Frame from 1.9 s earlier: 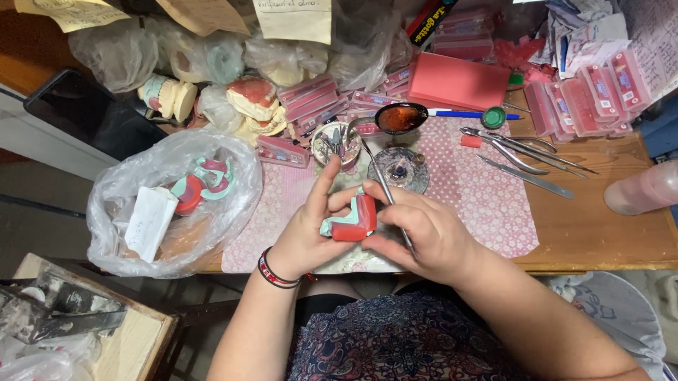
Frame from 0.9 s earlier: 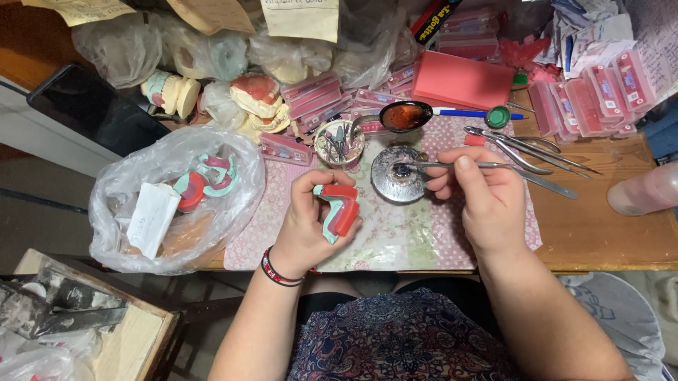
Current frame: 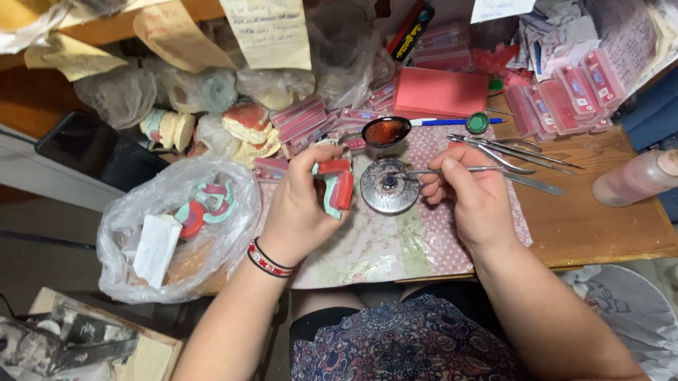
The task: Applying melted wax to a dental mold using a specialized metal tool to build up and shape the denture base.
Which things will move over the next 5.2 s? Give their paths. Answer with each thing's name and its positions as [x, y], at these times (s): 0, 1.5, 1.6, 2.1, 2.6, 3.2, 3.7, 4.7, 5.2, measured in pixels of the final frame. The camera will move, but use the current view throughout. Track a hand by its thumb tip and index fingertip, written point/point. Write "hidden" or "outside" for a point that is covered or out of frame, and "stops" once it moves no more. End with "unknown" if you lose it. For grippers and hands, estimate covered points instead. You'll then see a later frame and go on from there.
teal dental mold with red wax rims: [336, 187] [335, 201] [334, 200] [336, 200] [335, 200] [338, 201] [341, 206] [341, 205] [337, 199]
metal wax spatula: [450, 170] [441, 169] [442, 169] [440, 169] [442, 169] [439, 179] [404, 190] [401, 195] [438, 170]
left hand: [349, 197]/[328, 152] [347, 212]/[327, 173] [346, 209]/[327, 172] [345, 207]/[327, 171] [347, 204]/[328, 165] [349, 206]/[330, 172] [352, 214]/[335, 176] [353, 210]/[336, 175] [346, 205]/[328, 172]
right hand: [446, 160]/[433, 165] [444, 157]/[430, 164] [445, 158]/[431, 164] [443, 158]/[430, 164] [444, 157]/[431, 163] [440, 169]/[423, 172] [414, 186]/[400, 189] [406, 191]/[394, 193] [438, 162]/[421, 165]

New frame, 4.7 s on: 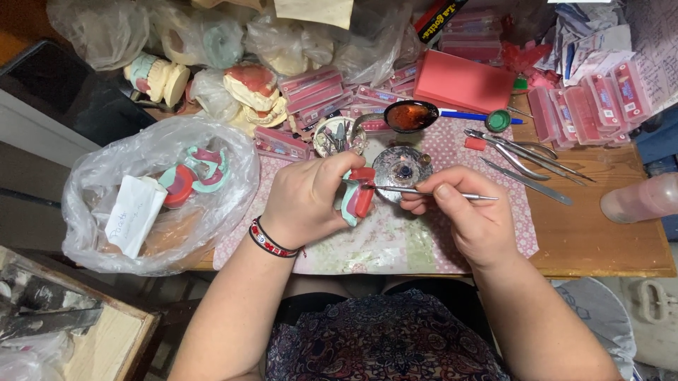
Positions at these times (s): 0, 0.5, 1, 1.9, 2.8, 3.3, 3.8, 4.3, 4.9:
teal dental mold with red wax rims: [358, 195] [354, 187] stops
metal wax spatula: [428, 192] [471, 170] [468, 140] [425, 191] [427, 193] [427, 189] [469, 140] [421, 187] [421, 187]
left hand: [370, 201]/[359, 161] [361, 194]/[349, 156] [362, 187]/[351, 151] stops
right hand: [436, 188]/[419, 189] [474, 162]/[451, 162] [475, 134]/[462, 129] [427, 189]/[413, 187] [431, 191]/[415, 190] [429, 187]/[414, 184] [474, 133]/[463, 129] [422, 187]/[411, 183] [428, 187]/[414, 181]

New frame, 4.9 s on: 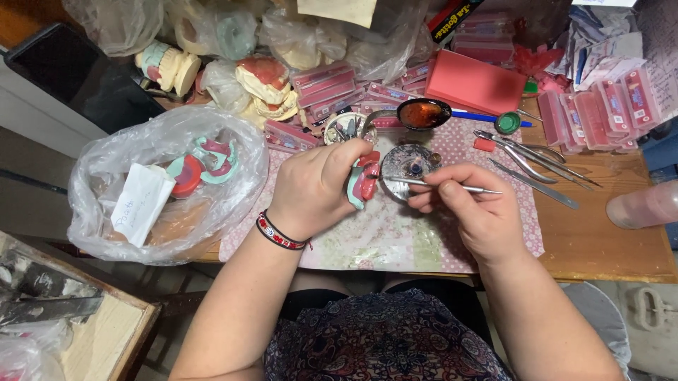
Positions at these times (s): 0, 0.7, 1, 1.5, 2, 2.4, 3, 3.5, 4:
metal wax spatula: [434, 185] [442, 178] [467, 172] [481, 166] [493, 140] [495, 146] [432, 187] [487, 136] [460, 170]
left hand: [378, 184]/[367, 146] [373, 184]/[363, 145] [368, 183]/[356, 144] [365, 184]/[354, 142] [372, 187]/[362, 145] [370, 184]/[363, 146] [374, 185]/[367, 145] [365, 173]/[365, 144] [357, 169]/[366, 137]
right hand: [442, 185]/[427, 180] [450, 179]/[433, 173] [484, 163]/[456, 163] [489, 153]/[474, 159] [508, 136]/[490, 132] [506, 142]/[486, 136] [437, 191]/[424, 183] [497, 133]/[485, 129] [467, 168]/[455, 164]

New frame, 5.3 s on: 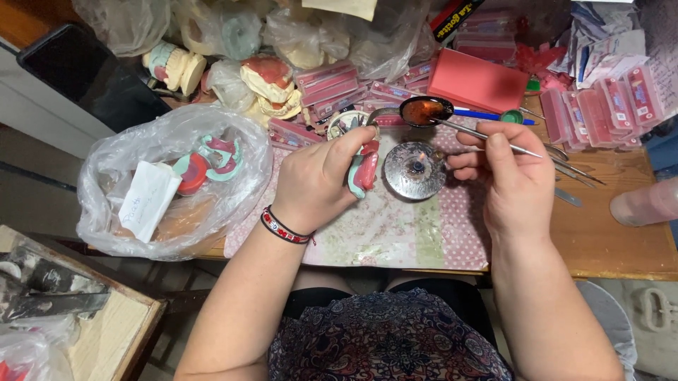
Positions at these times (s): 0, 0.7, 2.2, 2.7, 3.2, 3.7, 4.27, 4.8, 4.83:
teal dental mold with red wax rims: [363, 169] [364, 169] [361, 166] [362, 163] [363, 164] [364, 166] [374, 180] stops
metal wax spatula: [485, 138] [434, 184] [474, 160] [482, 161] [483, 161] [486, 161] [452, 179] [448, 183] [448, 183]
left hand: [366, 161]/[368, 131] [375, 172]/[375, 135] [369, 169]/[361, 127] [367, 170]/[359, 123] [365, 171]/[361, 123] [370, 174]/[363, 126] [383, 192]/[381, 140] stops
right hand: [492, 133]/[483, 127] [438, 187]/[425, 179] [499, 150]/[475, 152] [491, 150]/[478, 154] [493, 150]/[480, 153] [493, 150]/[480, 154] [464, 178]/[445, 175] [457, 179]/[438, 178] [456, 180]/[437, 179]

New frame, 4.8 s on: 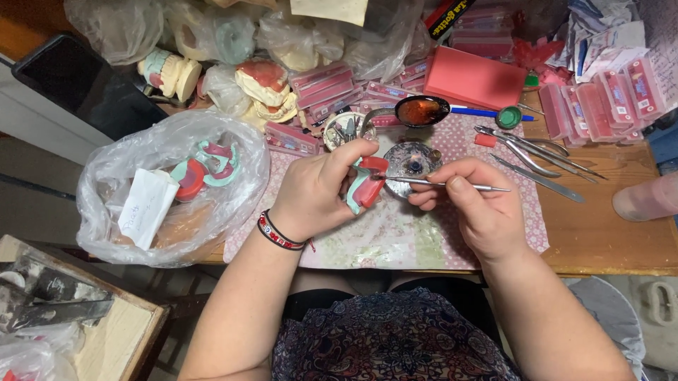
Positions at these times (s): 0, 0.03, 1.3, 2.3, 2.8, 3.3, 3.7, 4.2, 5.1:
teal dental mold with red wax rims: [367, 184] [366, 184] [362, 179] [363, 179] [362, 178] [359, 177] [359, 177] [360, 179] [355, 176]
metal wax spatula: [443, 184] [442, 184] [443, 199] [432, 199] [440, 206] [440, 204] [449, 197] [434, 187] [504, 145]
left hand: [372, 191]/[375, 144] [374, 191]/[375, 143] [375, 186]/[367, 140] [375, 184]/[369, 140] [374, 185]/[368, 139] [375, 186]/[364, 136] [375, 187]/[362, 133] [370, 190]/[365, 135] [363, 183]/[353, 135]
right hand: [451, 181]/[432, 180] [450, 182]/[432, 181] [436, 198]/[420, 193] [421, 203]/[410, 195] [420, 209]/[406, 201] [432, 206]/[416, 197] [439, 200]/[424, 191] [440, 191]/[426, 181] [510, 140]/[498, 135]

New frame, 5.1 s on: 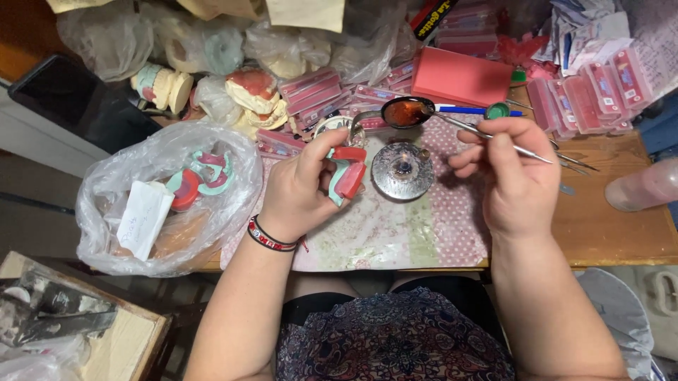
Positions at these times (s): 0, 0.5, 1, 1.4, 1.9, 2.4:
teal dental mold with red wax rims: [346, 175] [342, 168] [345, 167] [360, 194] [369, 210] [371, 199]
metal wax spatula: [490, 138] [481, 144] [467, 178] [441, 179] [440, 187] [445, 174]
left hand: [355, 181]/[341, 135] [356, 186]/[331, 120] [358, 196]/[341, 115] [358, 219]/[360, 146] [363, 229]/[370, 151] [373, 224]/[371, 161]
right hand: [496, 132]/[484, 128] [485, 143]/[476, 138] [451, 193]/[434, 182] [400, 221]/[423, 202] [394, 218]/[417, 208] [401, 218]/[431, 197]

